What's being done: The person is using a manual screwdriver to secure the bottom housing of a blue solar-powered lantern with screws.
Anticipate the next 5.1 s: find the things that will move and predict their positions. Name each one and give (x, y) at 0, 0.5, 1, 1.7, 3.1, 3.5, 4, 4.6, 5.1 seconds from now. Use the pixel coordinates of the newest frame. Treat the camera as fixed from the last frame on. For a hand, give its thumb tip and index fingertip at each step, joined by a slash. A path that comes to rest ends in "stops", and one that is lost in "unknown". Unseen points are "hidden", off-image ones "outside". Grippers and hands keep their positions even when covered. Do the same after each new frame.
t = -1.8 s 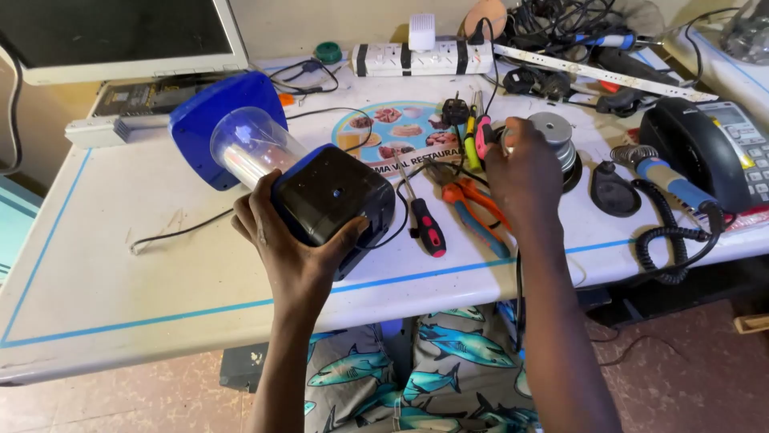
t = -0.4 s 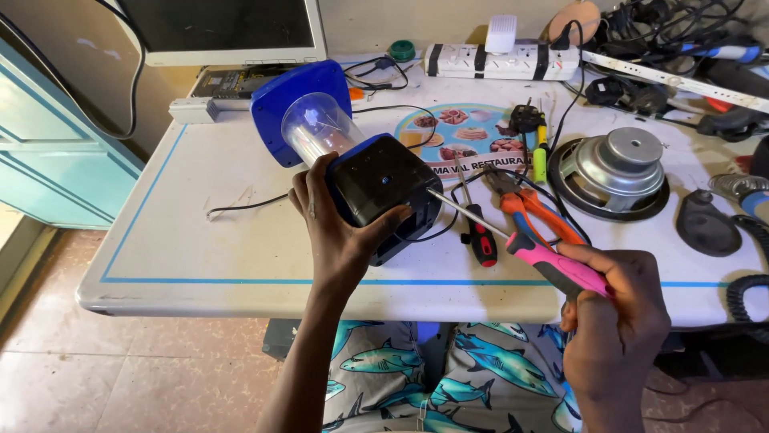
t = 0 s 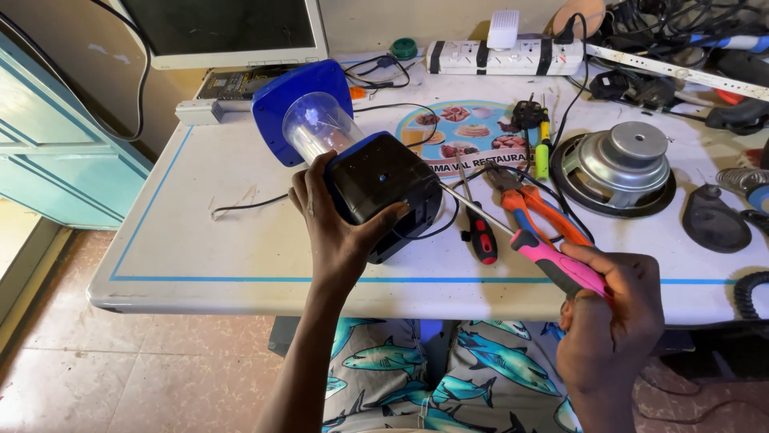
pink and black screwdriver: (532, 248) (524, 252) (517, 249) (478, 238) (479, 231) (476, 235) (480, 228) (477, 233) (474, 234)
left hand: (401, 206)/(340, 157) (400, 207)/(339, 157) (399, 208)/(339, 158) (404, 227)/(357, 150) (418, 219)/(373, 150) stops
right hand: (593, 295)/(569, 245) (582, 305)/(562, 254) (562, 302)/(546, 252) (494, 260)/(492, 243) (499, 227)/(477, 224) (483, 257)/(472, 229) (482, 242)/(491, 208) (489, 232)/(466, 222) (478, 260)/(474, 233)

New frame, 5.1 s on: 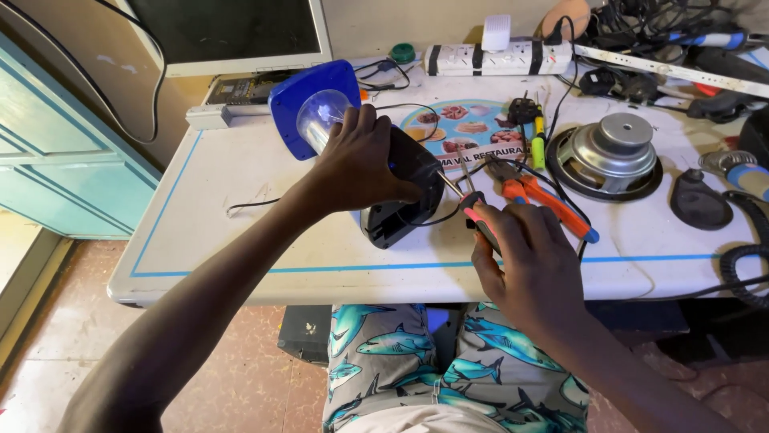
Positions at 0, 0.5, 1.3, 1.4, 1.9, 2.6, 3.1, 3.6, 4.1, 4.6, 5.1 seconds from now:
right hand: (481, 235)/(478, 209) (484, 227)/(497, 194) (470, 244)/(489, 199) (479, 240)/(480, 213) (493, 205)/(479, 215) (496, 215)/(472, 212) (486, 235)/(484, 209) (480, 247)/(506, 193) (506, 200)/(481, 200) (487, 224)/(489, 191) (526, 224)/(502, 220)

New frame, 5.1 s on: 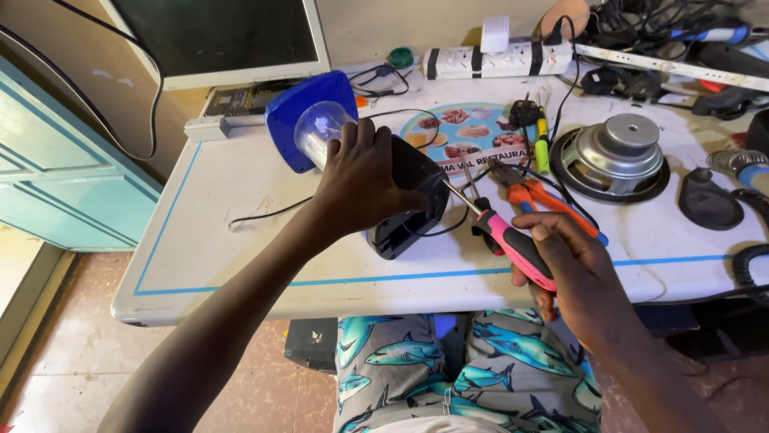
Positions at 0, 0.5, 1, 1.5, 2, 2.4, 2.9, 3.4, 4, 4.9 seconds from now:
blue and black solar lantern: (354, 161) (356, 160) (350, 155) (344, 150) (343, 141) (341, 138) (344, 142) (336, 141) (343, 139) (341, 133)
pink and black screwdriver: (494, 224) (538, 221) (471, 179) (458, 174) (446, 158) (446, 146) (448, 156) (441, 153) (461, 146) (457, 156)
left hand: (429, 205)/(388, 146) (421, 208)/(387, 154) (388, 203)/(369, 124) (364, 178)/(357, 104) (351, 156)/(349, 90) (339, 144)/(343, 85) (350, 155)/(349, 89) (339, 143)/(349, 83) (355, 118)/(365, 87) (332, 101)/(350, 59)
right hand: (539, 233)/(513, 228) (566, 250)/(543, 222) (436, 198)/(447, 179) (425, 189)/(436, 173) (413, 171)/(422, 151) (411, 160)/(422, 139) (412, 170)/(423, 151) (404, 166)/(417, 147) (424, 154)/(435, 137) (422, 174)/(428, 143)

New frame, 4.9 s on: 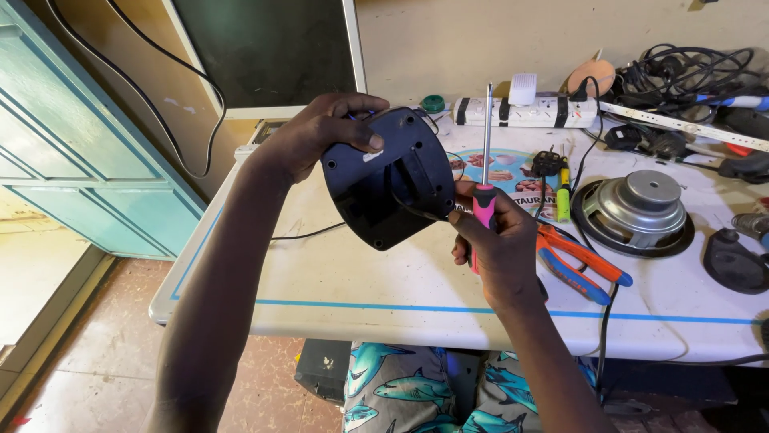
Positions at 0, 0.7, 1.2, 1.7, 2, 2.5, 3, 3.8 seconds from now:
blue and black solar lantern: (381, 173) (369, 166) (365, 172) (383, 168) (393, 162) (394, 181) (387, 177) (380, 175)
pink and black screwdriver: (484, 201) (471, 193) (469, 198) (493, 193) (502, 194) (505, 221) (491, 304) (475, 276)
left hand: (378, 147)/(395, 112) (357, 143)/(381, 102) (348, 151)/(371, 107) (377, 142)/(391, 104) (400, 131)/(412, 106) (438, 197)/(422, 139) (453, 212)/(427, 160) (427, 256)/(368, 176)
right hand: (451, 214)/(458, 187) (437, 208)/(447, 180) (434, 213)/(444, 185) (455, 205)/(464, 183) (468, 202)/(476, 180) (476, 227)/(482, 213) (490, 324)/(492, 298) (478, 298)/(479, 263)

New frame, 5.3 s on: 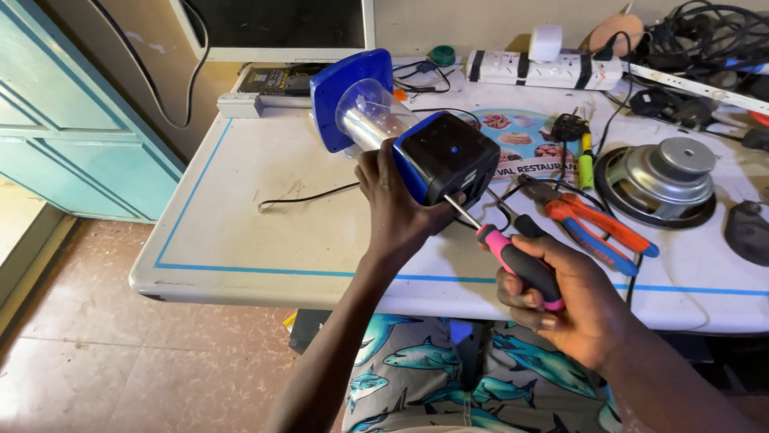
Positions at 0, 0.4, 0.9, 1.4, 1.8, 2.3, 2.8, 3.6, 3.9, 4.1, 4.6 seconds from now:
right hand: (519, 243)/(482, 246) (519, 276)/(515, 252) (517, 274)/(530, 229) (531, 248)/(518, 257) (511, 269)/(500, 239) (507, 245)/(501, 225) (493, 242)/(484, 233) (494, 260)/(486, 225) (502, 234)/(474, 230) (489, 277)/(496, 233) (500, 226)/(478, 233)

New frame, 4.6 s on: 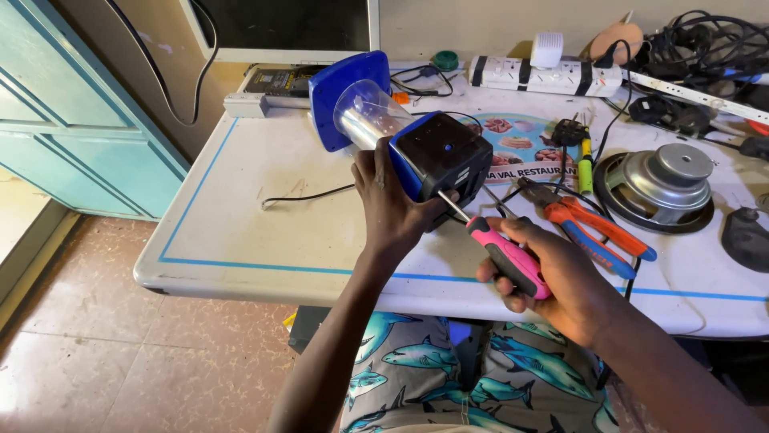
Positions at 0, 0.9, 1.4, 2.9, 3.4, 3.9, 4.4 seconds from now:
blue and black solar lantern: (399, 135) (399, 134) (400, 133) (414, 138) (432, 136) (446, 133) (439, 134)
pink and black screwdriver: (488, 236) (484, 233) (521, 266) (509, 286) (509, 269) (530, 247) (520, 247)
left hand: (456, 196)/(399, 144) (451, 192)/(391, 139) (450, 194)/(397, 141) (451, 216)/(399, 159) (485, 202)/(421, 127) (490, 221)/(427, 132) (489, 211)/(432, 139)
right hand: (502, 223)/(480, 231) (489, 256)/(491, 226) (544, 269)/(507, 265) (516, 310)/(508, 279) (512, 291)/(510, 265) (534, 265)/(536, 242) (534, 246)/(529, 234)

